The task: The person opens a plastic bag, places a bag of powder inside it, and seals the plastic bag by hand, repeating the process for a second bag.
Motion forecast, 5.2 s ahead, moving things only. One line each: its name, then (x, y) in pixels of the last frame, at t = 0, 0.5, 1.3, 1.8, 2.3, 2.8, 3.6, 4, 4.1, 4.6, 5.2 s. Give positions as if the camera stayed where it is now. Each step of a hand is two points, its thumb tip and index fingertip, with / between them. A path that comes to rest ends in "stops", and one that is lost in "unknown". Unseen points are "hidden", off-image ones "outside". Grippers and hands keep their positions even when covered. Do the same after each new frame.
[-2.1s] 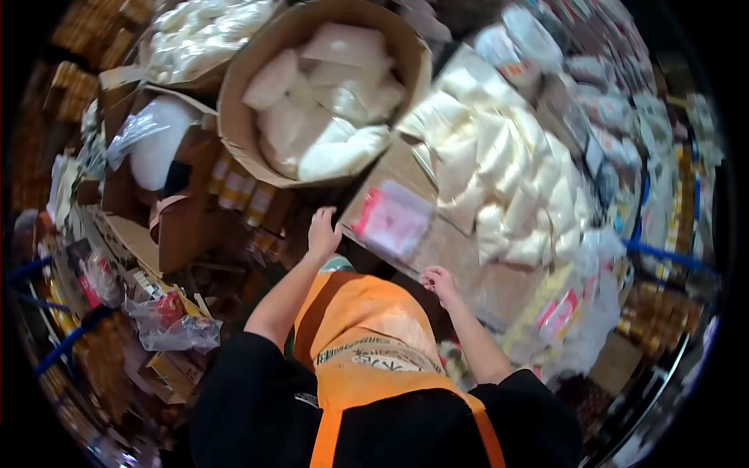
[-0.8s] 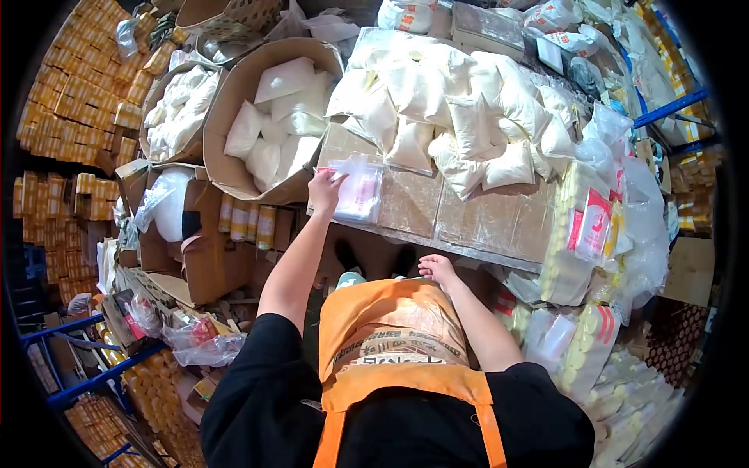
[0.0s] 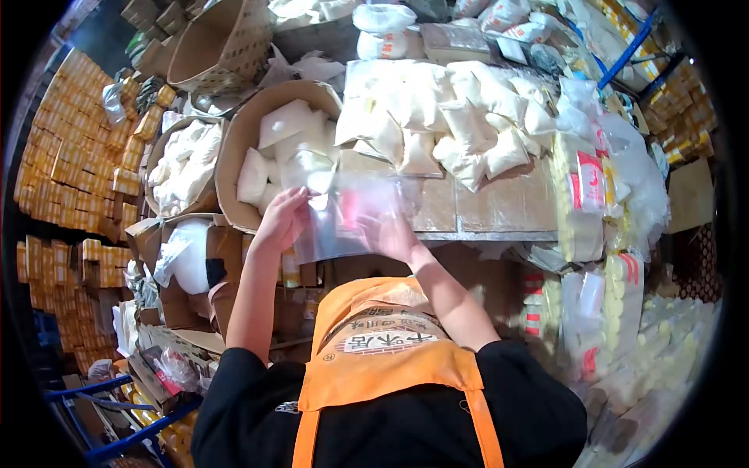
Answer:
clear zip bag with red seal line: (351, 216) (325, 231) (492, 259) (531, 284) (551, 295) (558, 309) (544, 287) (508, 279) (496, 276) (421, 239) (411, 270)
left hand: (302, 186)/(314, 187) (280, 231)/(283, 233) (500, 272)/(501, 276) (537, 287)/(537, 291) (561, 297)/(560, 301) (570, 307)/(569, 308) (552, 318)/(539, 319) (520, 310)/(499, 311) (508, 304)/(487, 305) (442, 283)/(423, 285) (421, 241)/(420, 257)
right hand: (398, 199)/(372, 209) (373, 216)/(362, 217) (485, 298)/(496, 303) (532, 303)/(536, 303) (564, 307)/(564, 300) (574, 311)/(571, 313) (559, 307)/(554, 304) (527, 296)/(521, 292) (514, 291)/(508, 289) (446, 267)/(445, 265) (425, 252)/(431, 257)

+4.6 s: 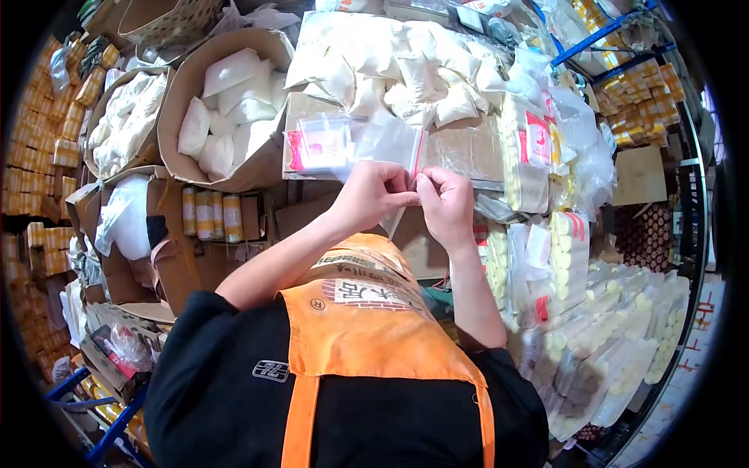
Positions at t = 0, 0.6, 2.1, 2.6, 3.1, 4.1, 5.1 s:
clear zip bag with red seal line: (392, 150) (378, 184) (493, 205) (468, 206) (436, 196) (405, 190) (420, 109)
left hand: (416, 192)/(396, 195) (392, 151)/(390, 169) (508, 174)/(499, 187) (484, 164)/(475, 181) (458, 187)/(443, 215) (387, 153)/(384, 155) (423, 120)/(421, 117)
right hand: (421, 174)/(417, 175) (396, 163)/(401, 169) (502, 179)/(497, 183) (476, 175)/(470, 180) (447, 200)/(442, 212) (448, 190)/(455, 185) (419, 106)/(423, 100)

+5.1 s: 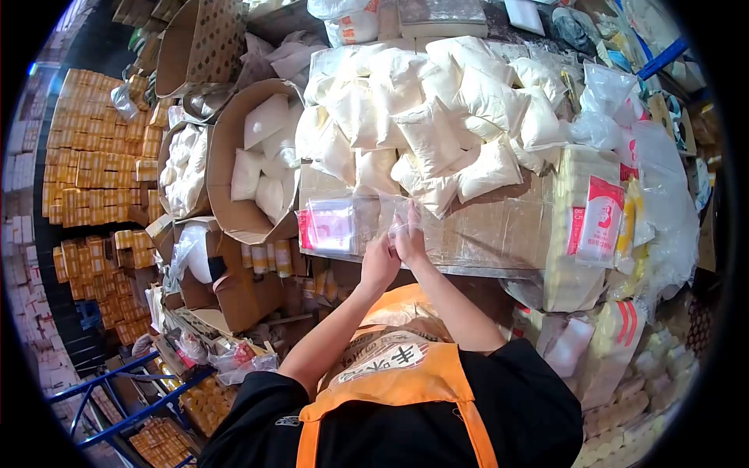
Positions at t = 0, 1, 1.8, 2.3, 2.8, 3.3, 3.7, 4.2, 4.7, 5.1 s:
clear zip bag with red seal line: (398, 220) (398, 222) (368, 279) (341, 278) (312, 293) (309, 289) (330, 239) (345, 222) (342, 239) (341, 245)
bag of white powder: (426, 187) (426, 187) (421, 174) (409, 215) (345, 251) (350, 267) (375, 272) (377, 280) (353, 291) (339, 297)
left hand: (390, 245)/(391, 238) (376, 223)/(385, 227) (355, 298)/(363, 301) (332, 299)/(342, 298) (305, 308)/(313, 308) (290, 296)/(300, 297) (322, 252)/(321, 254) (341, 246)/(352, 246) (325, 240)/(341, 241) (335, 255)/(348, 245)
right hand: (400, 214)/(415, 196) (380, 230)/(382, 211) (428, 176)/(431, 170) (419, 214)/(415, 208) (381, 225)/(328, 219) (372, 249)/(341, 240) (402, 257)/(380, 258) (369, 271)/(362, 255) (349, 271)/(353, 259) (346, 262)/(352, 258)

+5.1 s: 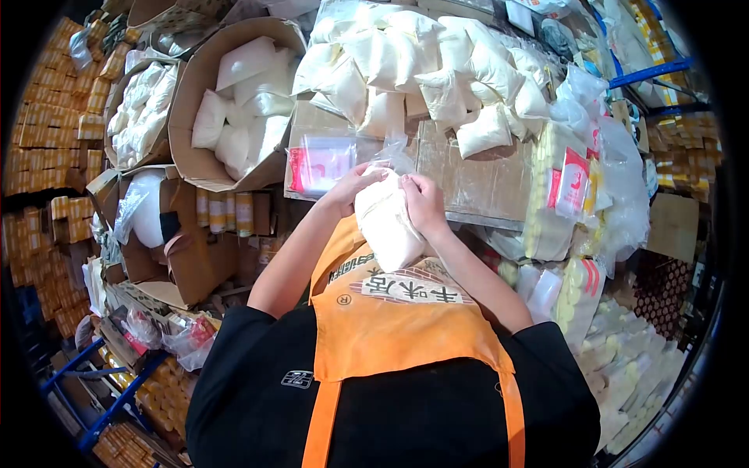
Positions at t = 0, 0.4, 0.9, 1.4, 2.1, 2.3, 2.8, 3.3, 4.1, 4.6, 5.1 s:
clear zip bag with red seal line: (391, 161) (411, 161) (404, 163) (408, 146) (434, 138) (437, 134) (433, 132) (427, 136) (398, 131) (410, 189) (413, 178)
bag of white powder: (387, 219) (398, 224) (408, 222) (414, 205) (415, 197) (418, 201) (407, 180) (401, 177) (395, 173) (413, 169) (421, 154)
left hand: (385, 171)/(392, 165) (402, 183)/(409, 176) (407, 179)/(412, 178) (400, 156)/(421, 163) (434, 176)/(438, 172) (409, 169)/(423, 170) (395, 168)/(398, 160) (392, 148)/(406, 146) (385, 144)/(386, 149) (401, 159)/(401, 157) (400, 141)/(407, 150)
right hand: (402, 177)/(401, 177) (411, 164)/(416, 164) (415, 182)/(422, 180) (431, 186)/(414, 173) (434, 155)/(443, 146) (436, 167)/(446, 148) (418, 160)/(416, 150) (419, 152)/(408, 145) (411, 151)/(409, 150) (411, 167)/(411, 153) (409, 152)/(419, 134)

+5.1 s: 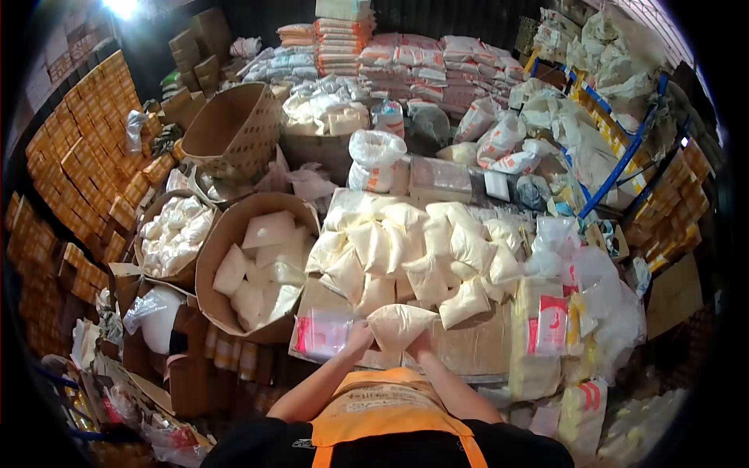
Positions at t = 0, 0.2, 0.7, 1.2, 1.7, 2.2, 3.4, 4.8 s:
clear zip bag with red seal line: (392, 345) (392, 343) (393, 329) (397, 332) (401, 335) (406, 337) (400, 337) (399, 321)
left hand: (380, 317)/(386, 324) (381, 321)/(389, 327) (377, 318)/(383, 314) (382, 315)/(379, 317) (387, 331)/(383, 332) (388, 329)/(389, 326) (382, 331)/(383, 327) (380, 322)/(376, 306)
right hand: (391, 326)/(399, 311) (400, 323)/(404, 319) (415, 309)/(414, 306) (417, 313)/(415, 315) (415, 332)/(412, 327) (424, 332)/(421, 330) (420, 332)/(420, 331) (416, 324)/(421, 311)

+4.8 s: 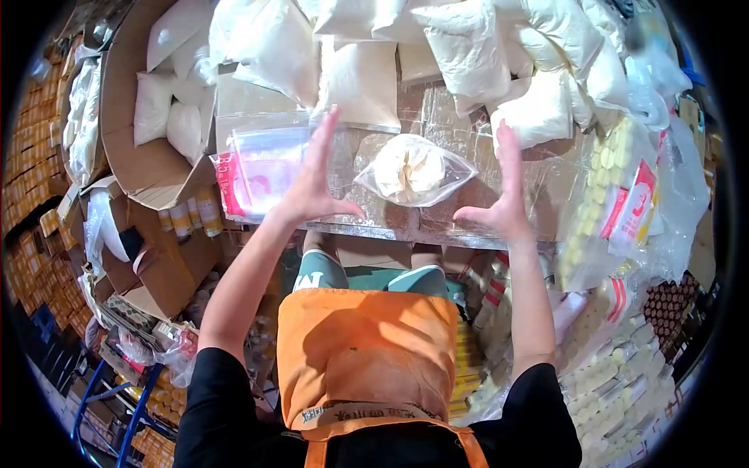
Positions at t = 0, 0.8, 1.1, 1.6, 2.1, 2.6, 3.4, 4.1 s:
clear zip bag with red seal line: (414, 171) (414, 174) (409, 172) (431, 169) (430, 173) (437, 177) (449, 179) (419, 183)
bag of white powder: (410, 167) (413, 162) (411, 166) (429, 165) (427, 169) (434, 163) (428, 152) (407, 159)
left hand: (365, 170)/(353, 128) (362, 175)/(361, 177) (358, 156)/(357, 165) (438, 179)/(430, 153) (433, 164)/(425, 159) (437, 176)/(442, 153) (435, 176)/(441, 168) (391, 180)/(394, 173)
right hand: (459, 182)/(474, 150) (461, 180)/(458, 176) (460, 155)/(447, 162) (458, 153)/(448, 157) (458, 163)/(455, 163) (467, 166)/(469, 161) (460, 175)/(464, 170) (447, 176)/(446, 173)

